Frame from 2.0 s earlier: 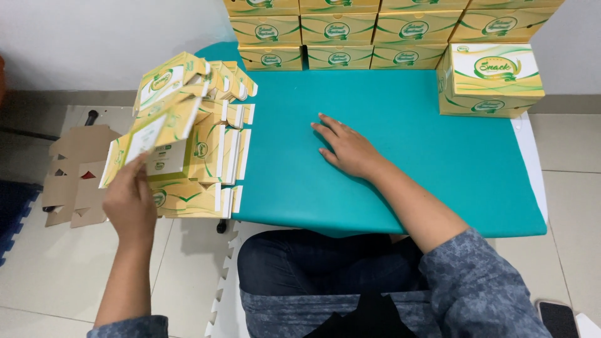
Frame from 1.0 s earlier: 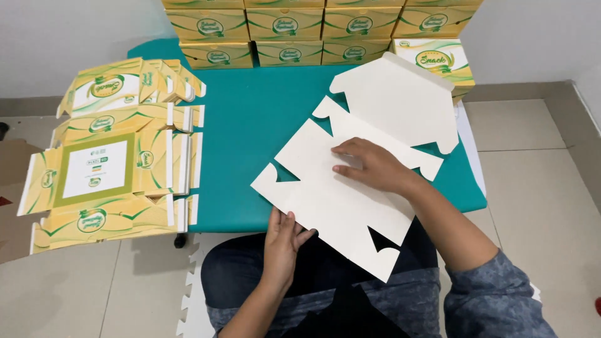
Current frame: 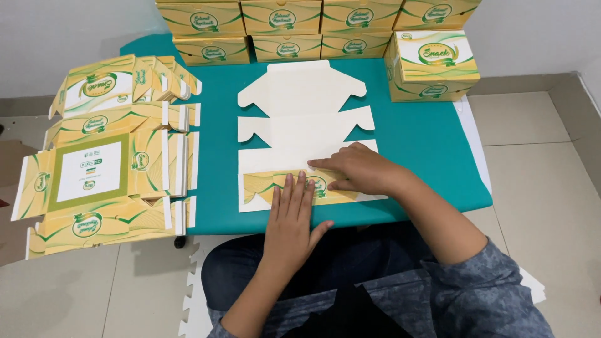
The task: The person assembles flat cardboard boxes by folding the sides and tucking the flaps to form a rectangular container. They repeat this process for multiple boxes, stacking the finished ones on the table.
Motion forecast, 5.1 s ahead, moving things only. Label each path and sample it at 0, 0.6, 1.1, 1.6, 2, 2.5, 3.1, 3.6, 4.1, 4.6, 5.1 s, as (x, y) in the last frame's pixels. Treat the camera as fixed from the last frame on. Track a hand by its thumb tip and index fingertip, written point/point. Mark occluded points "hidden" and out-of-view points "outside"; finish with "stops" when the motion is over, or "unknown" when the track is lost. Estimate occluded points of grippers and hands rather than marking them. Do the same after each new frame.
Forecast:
yellow snack box blank with white inside: (305, 139) (306, 139) (309, 139) (306, 153) (302, 143) (304, 143) (306, 143) (306, 144) (301, 145) (311, 145) (306, 138)
left hand: (336, 223)/(313, 184) (312, 239)/(283, 189) (309, 239)/(285, 189) (282, 199)/(282, 176) (327, 203)/(300, 165) (315, 224)/(279, 177) (298, 241)/(269, 184) (302, 237)/(270, 182) (267, 181)/(225, 147) (263, 189)/(220, 158) (328, 218)/(300, 176)
right hand: (330, 188)/(313, 167) (330, 227)/(348, 186) (324, 206)/(318, 181) (332, 177)/(330, 166) (317, 137)/(309, 121) (356, 198)/(355, 174) (272, 205)/(272, 183) (340, 194)/(336, 174) (337, 190)/(343, 124) (366, 178)/(382, 138) (338, 154)/(339, 133)

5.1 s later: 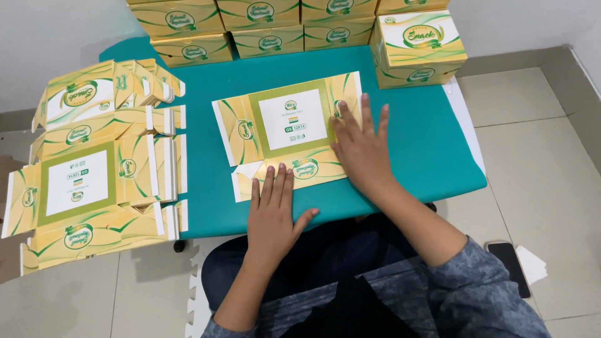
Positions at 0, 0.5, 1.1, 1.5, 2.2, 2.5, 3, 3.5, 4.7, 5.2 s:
yellow snack box blank with white inside: (295, 133) (293, 133) (296, 134) (294, 133) (316, 117) (462, 92) (332, 144) (333, 144) (327, 144) (322, 143)
left hand: (322, 212)/(292, 172) (318, 233)/(283, 177) (308, 240)/(276, 183) (309, 240)/(276, 182) (309, 240)/(272, 182) (307, 233)/(275, 183) (303, 229)/(245, 188) (250, 209)/(263, 192) (236, 180)/(236, 180) (242, 188)/(241, 180)
right hand: (329, 147)/(328, 126) (338, 190)/(333, 169) (283, 206)/(280, 186) (369, 187)/(366, 170) (379, 119)/(375, 111) (482, 177)/(478, 149) (310, 212)/(291, 189) (274, 222)/(291, 190) (254, 219)/(256, 190) (250, 200)/(255, 186)

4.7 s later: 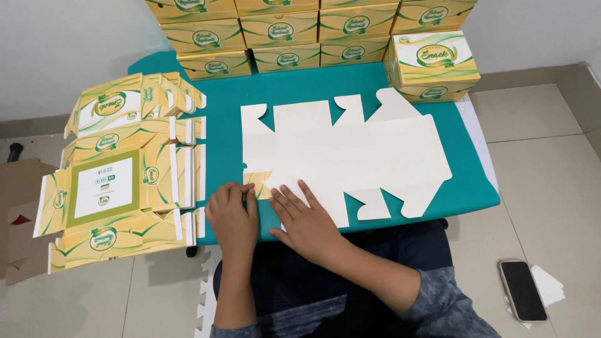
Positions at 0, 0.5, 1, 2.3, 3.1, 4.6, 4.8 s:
left hand: (250, 190)/(251, 190) (256, 198)/(256, 190) (262, 203)/(253, 173) (272, 210)/(277, 185) (318, 242)/(283, 182) (345, 239)/(326, 192) (352, 246)/(340, 191)
right hand: (267, 229)/(269, 200) (264, 210)/(269, 196) (262, 206)/(273, 194) (320, 204)/(307, 192) (324, 208)/(329, 184) (349, 190)/(351, 173) (349, 184)/(353, 163)

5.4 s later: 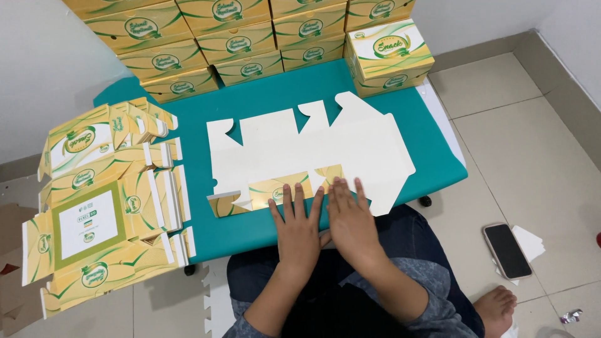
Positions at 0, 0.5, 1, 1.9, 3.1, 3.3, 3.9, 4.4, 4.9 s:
yellow snack box blank with white inside: (308, 158) (310, 156) (309, 154) (313, 156) (288, 158) (287, 158) (288, 162) (296, 167) (328, 208)
left hand: (336, 234)/(323, 189) (342, 231)/(320, 189) (369, 236)/(347, 182) (352, 238)/(335, 196) (272, 250)/(275, 250) (272, 251)/(274, 251) (273, 249)/(275, 251) (269, 260)/(271, 260) (224, 245)/(221, 231)
right hand: (330, 206)/(332, 188) (379, 212)/(373, 189) (363, 177)/(364, 165) (418, 178)/(405, 165) (290, 253)/(276, 239) (286, 252)/(272, 234) (316, 243)/(301, 226) (335, 240)/(312, 222) (306, 270)/(301, 271)

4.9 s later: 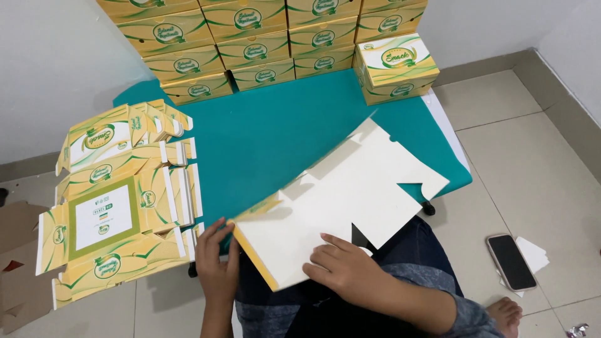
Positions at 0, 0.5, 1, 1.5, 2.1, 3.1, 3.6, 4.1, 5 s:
yellow snack box blank with white inside: (336, 205) (342, 180) (343, 179) (340, 178) (341, 179) (340, 177) stops
left hand: (235, 238)/(232, 225) (255, 221)/(248, 199) (258, 218)/(254, 201) (258, 219)/(256, 201) (264, 222)/(261, 202) (315, 229)/(310, 207) (318, 234)/(310, 205) (322, 238)/(313, 206) (329, 240)/(324, 204)
right hand: (315, 264)/(310, 265) (284, 216)/(264, 200) (273, 238)/(261, 215) (295, 237)/(296, 213) (298, 246)/(293, 218) (317, 225)/(311, 198) (318, 227)/(323, 203) (317, 236)/(319, 208) (373, 227)/(367, 200)

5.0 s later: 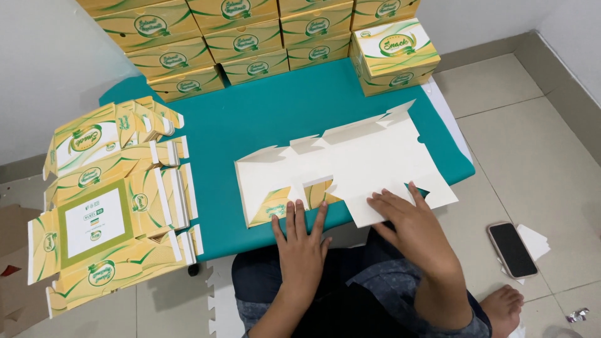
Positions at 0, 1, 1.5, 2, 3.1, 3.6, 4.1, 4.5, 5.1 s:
yellow snack box blank with white inside: (338, 171) (317, 170) (308, 166) (306, 165) (306, 163) (303, 163) (305, 162) (286, 156) (285, 158)
left hand: (331, 238)/(324, 202) (321, 242)/(286, 208) (341, 231)/(307, 190) (350, 252)/(321, 190) (386, 224)/(373, 175) (385, 224)/(373, 175) (386, 223)/(363, 171) (317, 180)/(317, 158) (313, 184)/(315, 177)
right hand: (376, 224)/(369, 197) (317, 221)/(316, 188) (327, 209)/(318, 184) (357, 200)/(357, 183) (407, 215)/(402, 201) (384, 189)/(382, 170) (390, 181)/(393, 158) (360, 180)/(357, 159) (348, 178)/(344, 159)

